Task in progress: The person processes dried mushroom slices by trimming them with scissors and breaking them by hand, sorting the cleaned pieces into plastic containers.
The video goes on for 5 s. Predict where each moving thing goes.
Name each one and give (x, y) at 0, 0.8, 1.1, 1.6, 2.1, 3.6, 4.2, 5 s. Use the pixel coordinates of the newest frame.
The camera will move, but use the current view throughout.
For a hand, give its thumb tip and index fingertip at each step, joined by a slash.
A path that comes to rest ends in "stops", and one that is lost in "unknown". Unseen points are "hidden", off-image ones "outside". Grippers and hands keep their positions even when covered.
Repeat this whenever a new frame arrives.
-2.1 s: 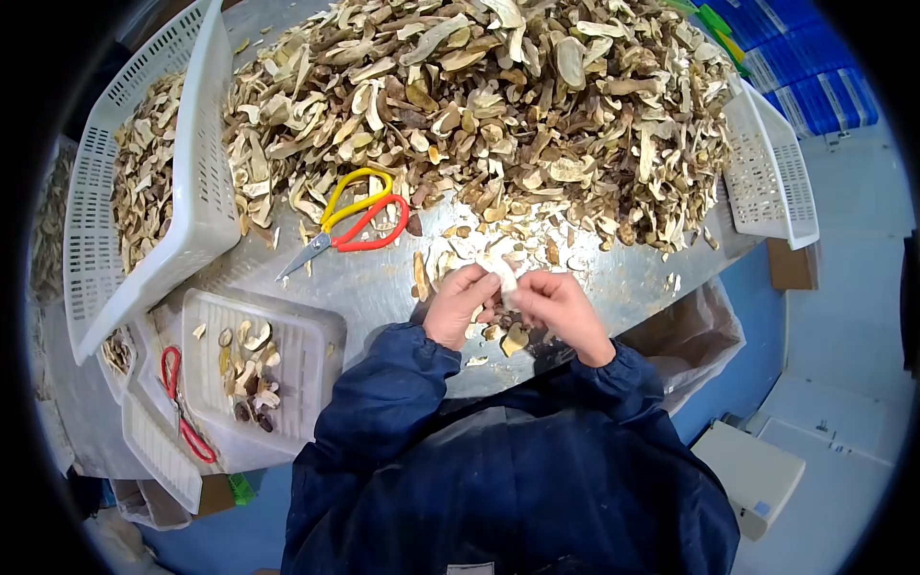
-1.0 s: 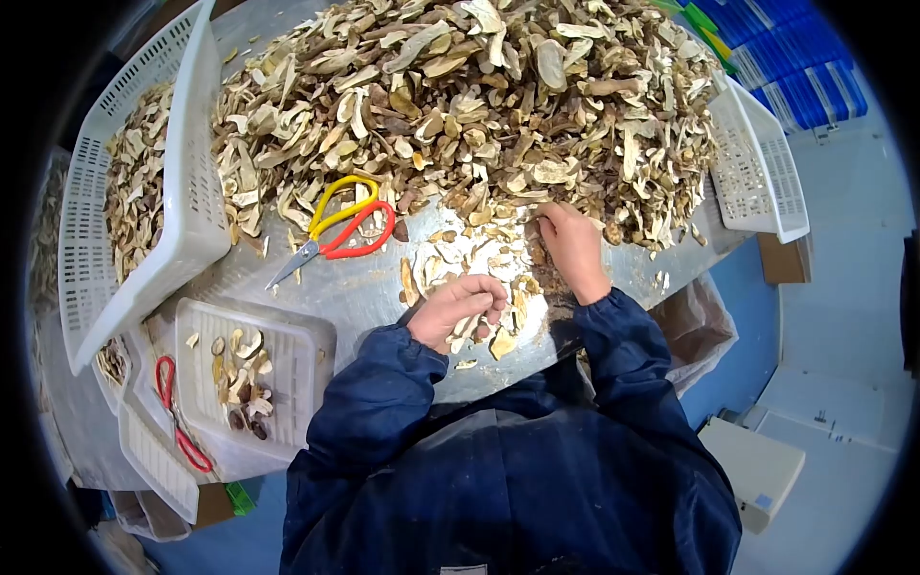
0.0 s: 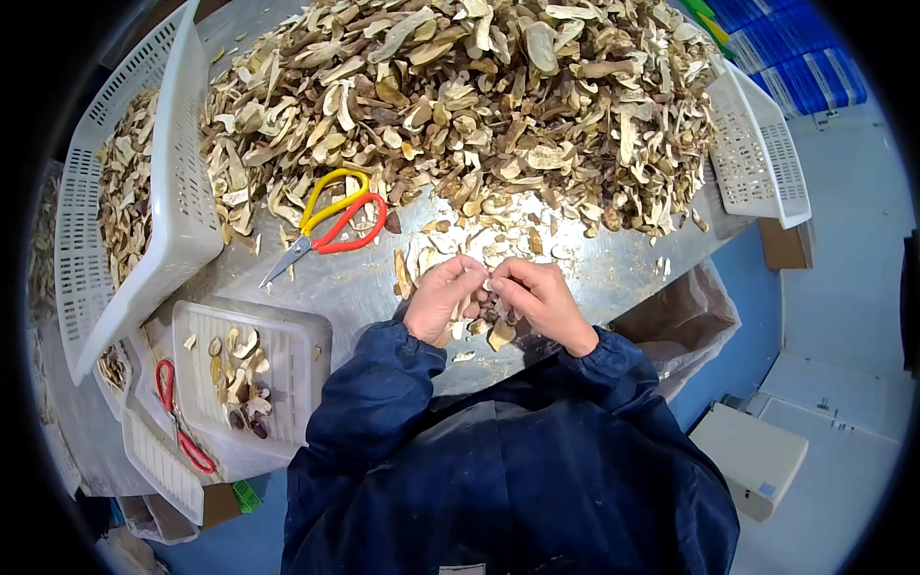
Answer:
handful of dried mushroom pieces: (469, 309) (466, 306) (462, 301) (467, 292) (460, 290) (441, 277) stops
left hand: (478, 269)/(480, 277) (468, 258)/(496, 278) (474, 268)/(490, 279) (459, 255)/(488, 249) (450, 252)/(481, 248) (416, 243)/(443, 230) stops
right hand: (495, 283)/(499, 293) (543, 199)/(551, 190) (532, 223)/(533, 228) (540, 208)/(548, 205) (540, 209)/(546, 202) (504, 212)/(504, 202) (467, 212)/(494, 210) (479, 198)/(485, 183)

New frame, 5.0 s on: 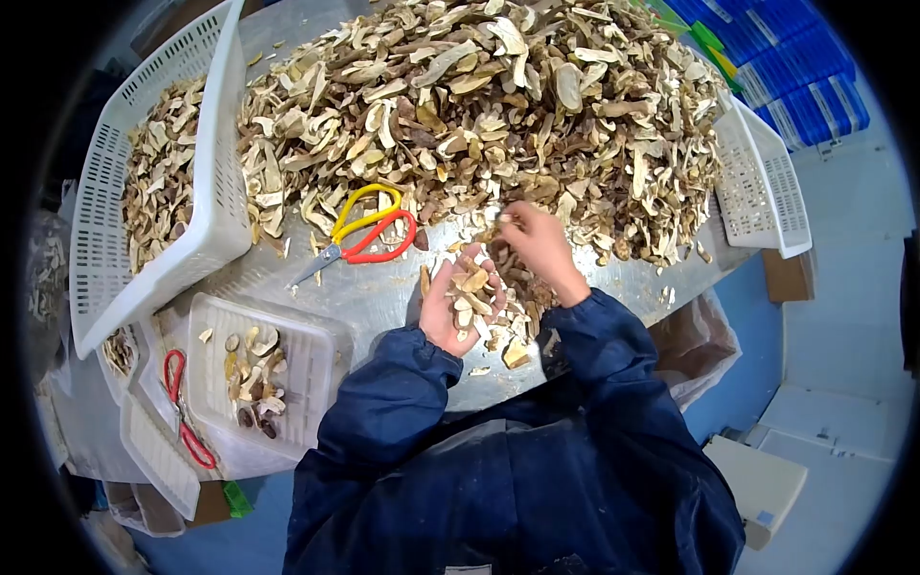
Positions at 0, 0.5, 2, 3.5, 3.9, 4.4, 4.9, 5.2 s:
handful of dried mushroom pieces: (471, 292) (445, 285) (460, 288) hidden hidden hidden hidden hidden
left hand: (444, 261)/(472, 246) (412, 252)/(433, 231) (431, 256)/(455, 239) (198, 403)/(210, 377) (386, 293)/(406, 275) (495, 279)/(518, 270) (505, 285)/(524, 268) (526, 308)/(531, 269)
right hand: (503, 222)/(509, 209) (497, 241)/(494, 230) (547, 254)/(540, 252) (619, 255)/(609, 250) (588, 267)/(584, 266) (575, 285)/(578, 279) (567, 279)/(556, 269) (552, 300)/(542, 275)

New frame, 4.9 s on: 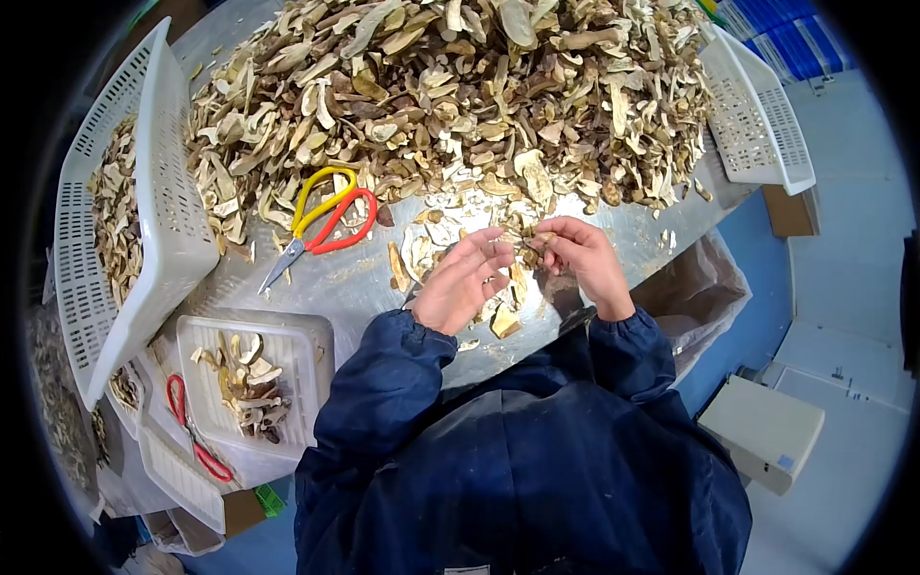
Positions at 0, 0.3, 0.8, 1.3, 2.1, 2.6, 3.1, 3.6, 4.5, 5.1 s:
large pale mushroom slice: (533, 175) (533, 175) (533, 175) (533, 175) (533, 175) (496, 229) (460, 282) (463, 282) (442, 276) (445, 278)
small narrow tan mushroom piece: (529, 241) (517, 255) (473, 250) (481, 251) (476, 252) (475, 263) hidden hidden hidden hidden
brown mushroom cap piece: hidden hidden hidden hidden hidden hidden hidden (483, 269) (446, 276) (453, 277)
left hand: (475, 254)/(498, 229) (504, 275)/(506, 229) (466, 249)/(472, 224) (481, 250)/(490, 234) (476, 255)/(487, 247) (466, 251)/(488, 225) (468, 255)/(489, 234) (467, 256)/(482, 219) (428, 250)/(455, 207) (433, 248)/(460, 209)
right hand: (550, 235)/(537, 226) (533, 262)/(519, 235) (533, 230)/(528, 215) (530, 233)/(530, 235) (502, 261)/(504, 267) (553, 185)/(553, 188) (529, 185)/(536, 177) (529, 203)/(527, 195) (532, 170)/(541, 171) (523, 198)/(527, 197)

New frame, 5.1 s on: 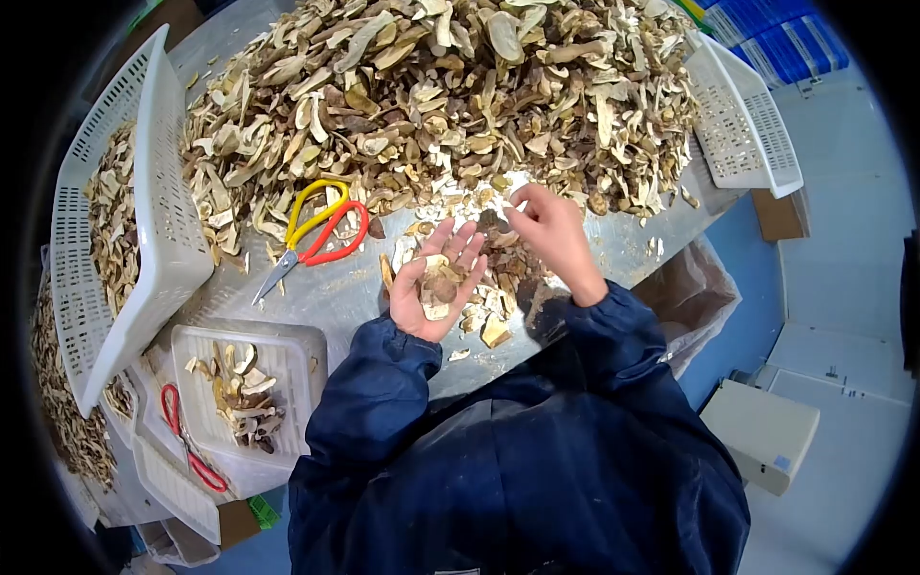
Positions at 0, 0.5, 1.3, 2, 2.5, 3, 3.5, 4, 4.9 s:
large pale mushroom slice: (436, 289) (428, 288) (441, 293) (439, 290) (445, 292) (446, 292) (449, 297) (407, 325) (330, 376)
brown mushroom cap piece: (443, 287) (434, 279) (448, 293) (447, 287) (456, 291) (457, 292) (461, 293) hidden hidden
thin cream mushroom slice: hidden hidden hidden hidden hidden (554, 182) (535, 205) (510, 242) (506, 258)
left hand: (423, 259)/(449, 221) (411, 257)/(431, 232) (426, 264)/(452, 236) (429, 257)/(461, 222) (435, 257)/(463, 225) (432, 263)/(464, 232) (440, 262)/(466, 245) (463, 273)/(475, 242) (293, 413)/(271, 396)
right hand: (510, 209)/(515, 208) (500, 280)/(491, 269) (554, 231)/(554, 223) (496, 220)/(500, 215) (516, 225)/(515, 222) (519, 198)/(528, 196) (547, 208)/(553, 197) (528, 240)/(530, 225) (519, 246)/(524, 237)

